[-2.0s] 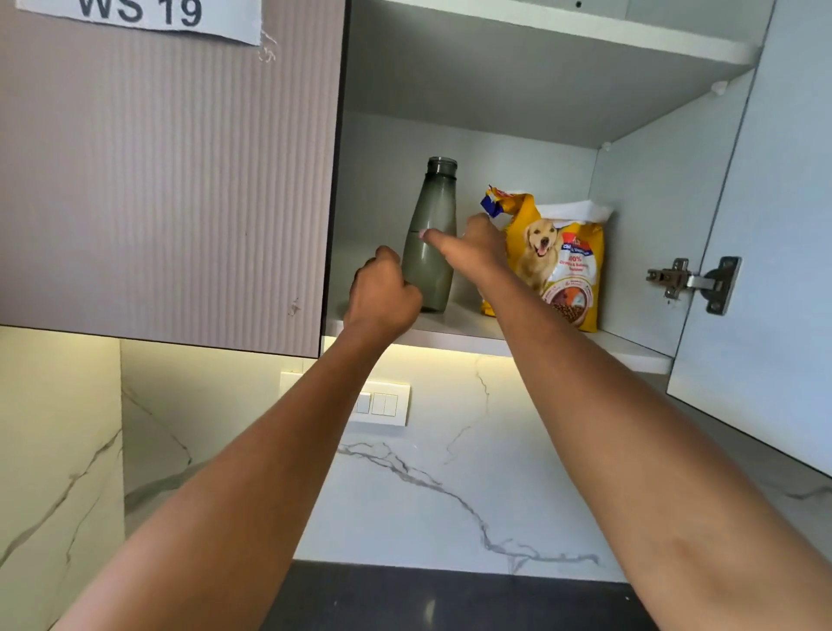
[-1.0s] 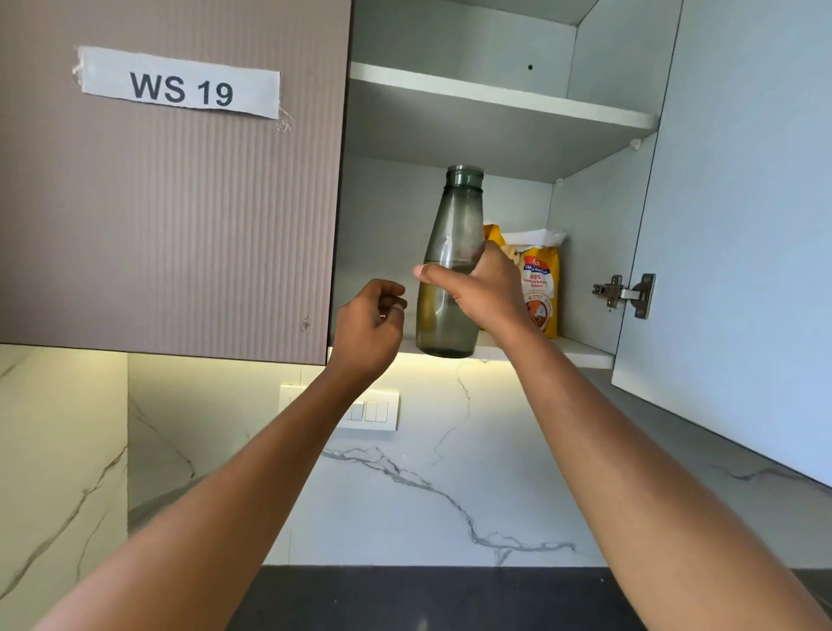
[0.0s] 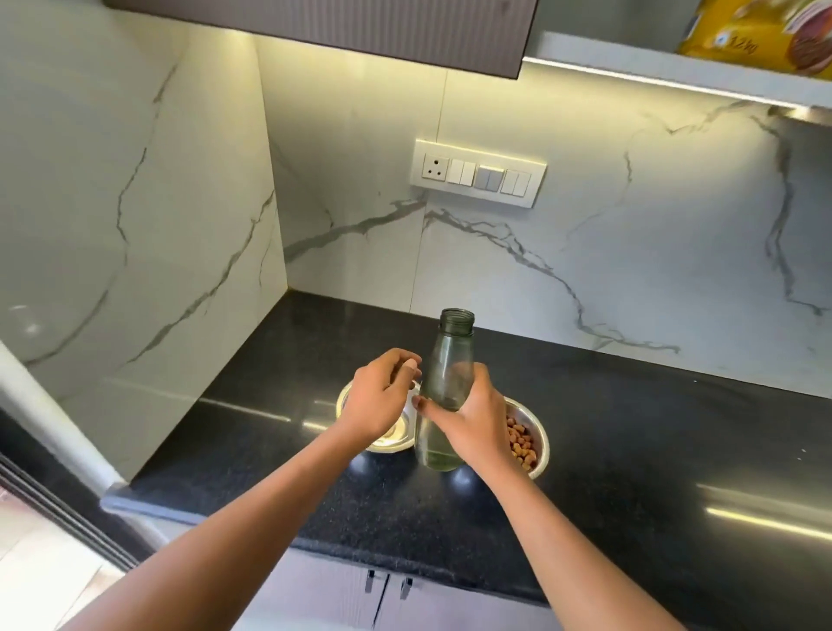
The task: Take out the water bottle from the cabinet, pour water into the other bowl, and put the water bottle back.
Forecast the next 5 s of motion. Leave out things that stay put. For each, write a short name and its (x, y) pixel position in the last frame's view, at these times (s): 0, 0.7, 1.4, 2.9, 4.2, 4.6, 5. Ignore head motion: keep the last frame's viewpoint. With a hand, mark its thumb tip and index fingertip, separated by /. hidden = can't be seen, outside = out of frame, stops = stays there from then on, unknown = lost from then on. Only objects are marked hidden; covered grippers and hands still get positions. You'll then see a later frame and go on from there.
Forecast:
translucent green water bottle: (446, 390) (433, 455) (442, 479) (454, 478) (458, 473) (453, 469) (432, 458)
left hand: (407, 362)/(419, 365) (338, 410)/(333, 408) (338, 427)/(337, 410) (344, 439)/(343, 451) (348, 432)/(342, 453) stops
right hand: (411, 400)/(451, 371) (400, 463)/(433, 433) (411, 492)/(440, 465) (423, 495)/(444, 472) (427, 485)/(451, 472) (424, 484)/(442, 460) (405, 476)/(426, 439)

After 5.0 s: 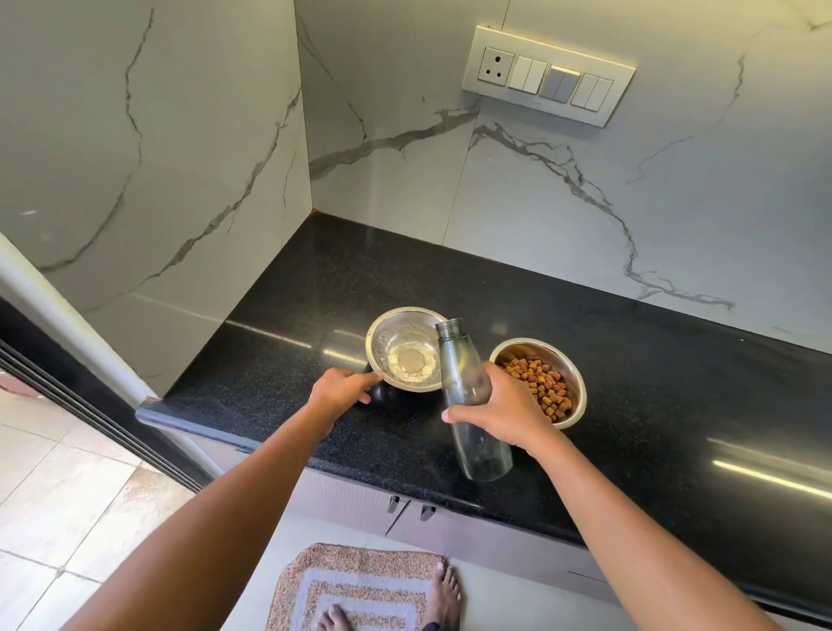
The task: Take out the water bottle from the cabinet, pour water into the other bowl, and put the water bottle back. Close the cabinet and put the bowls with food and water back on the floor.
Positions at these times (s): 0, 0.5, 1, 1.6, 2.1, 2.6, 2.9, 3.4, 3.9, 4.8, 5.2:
translucent green water bottle: (471, 401) (499, 353) (711, 155) outside outside outside outside outside outside outside hidden
left hand: (380, 368)/(371, 390) (385, 345)/(386, 349) (661, 234)/(651, 150) outside outside outside outside outside unknown
right hand: (443, 417)/(463, 381) (466, 369)/(496, 333) (641, 179)/(708, 137) outside outside outside outside outside unknown

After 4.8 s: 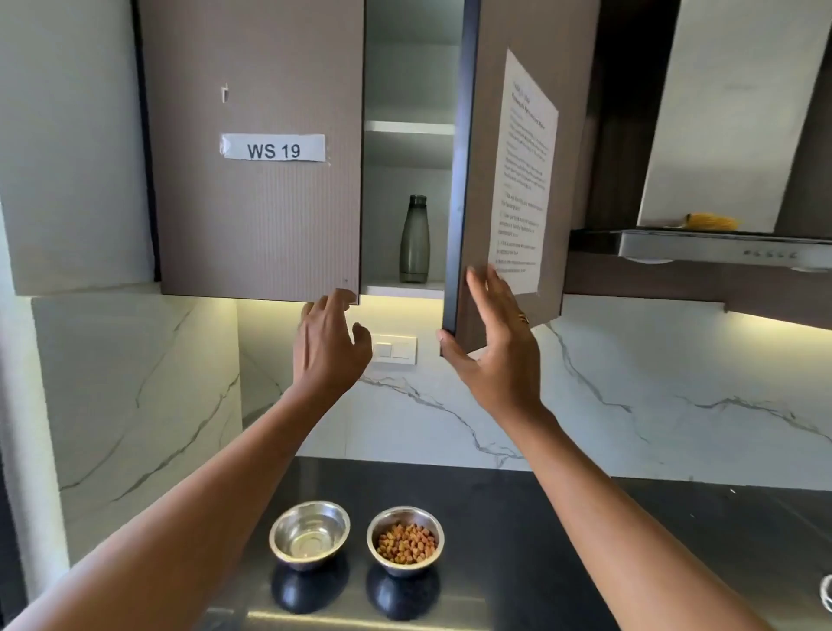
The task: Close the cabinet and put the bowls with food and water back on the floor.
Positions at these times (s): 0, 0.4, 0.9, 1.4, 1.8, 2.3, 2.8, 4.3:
steel water bowl: (309, 535) (309, 535) (309, 535) (309, 535) (309, 535) (309, 535) (311, 539) (265, 556)
steel bowl of kibble: (406, 541) (406, 541) (406, 541) (406, 541) (406, 541) (406, 541) (406, 542) (369, 536)
cabinet door with instruction sheet: (520, 163) (477, 174) (474, 196) (477, 209) (472, 216) (463, 261) (463, 261) hidden
left hand: (356, 328)/(350, 302) (318, 307)/(314, 271) (335, 329)/(338, 281) (343, 333)/(343, 285) (340, 339)/(343, 292) (326, 457)/(321, 423) (284, 538)/(271, 543) (233, 571)/(250, 578)
right hand: (442, 325)/(479, 271) (366, 308)/(397, 264) (357, 313)/(377, 266) (396, 316)/(373, 275) (389, 324)/(373, 282) (405, 435)/(404, 406) (433, 525)/(447, 515) (400, 518)/(397, 529)

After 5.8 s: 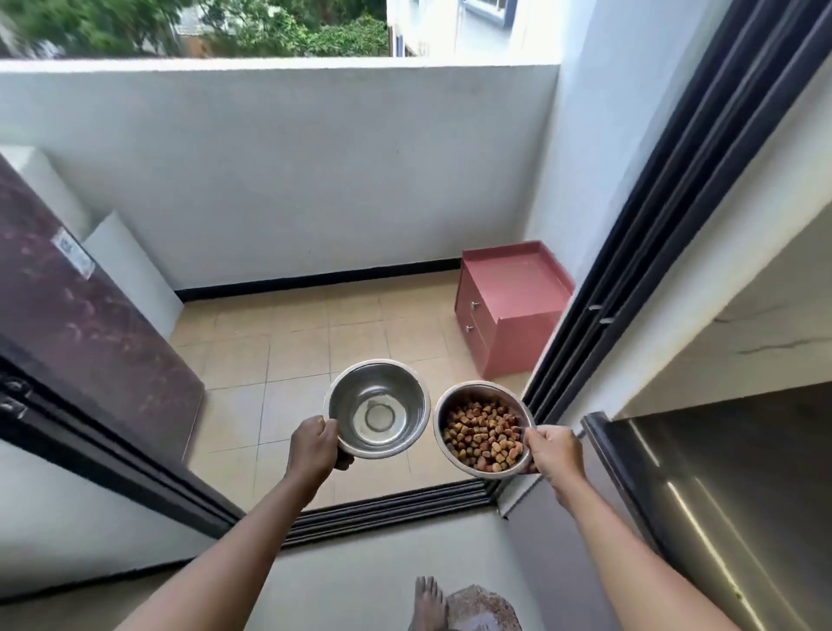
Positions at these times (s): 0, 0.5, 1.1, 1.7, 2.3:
steel water bowl: (377, 409) (332, 310) (330, 236) (350, 230) (357, 287)
steel bowl of kibble: (485, 429) (429, 318) (412, 253) (409, 239) (401, 293)
left hand: (330, 429)/(337, 446) (298, 327)/(305, 336) (302, 249)/(308, 253) (329, 236)/(334, 240) (344, 291)/(348, 292)
right hand: (526, 435)/(528, 456) (462, 321)/(459, 330) (439, 255)/(431, 257) (429, 238)/(423, 238) (414, 294)/(409, 292)

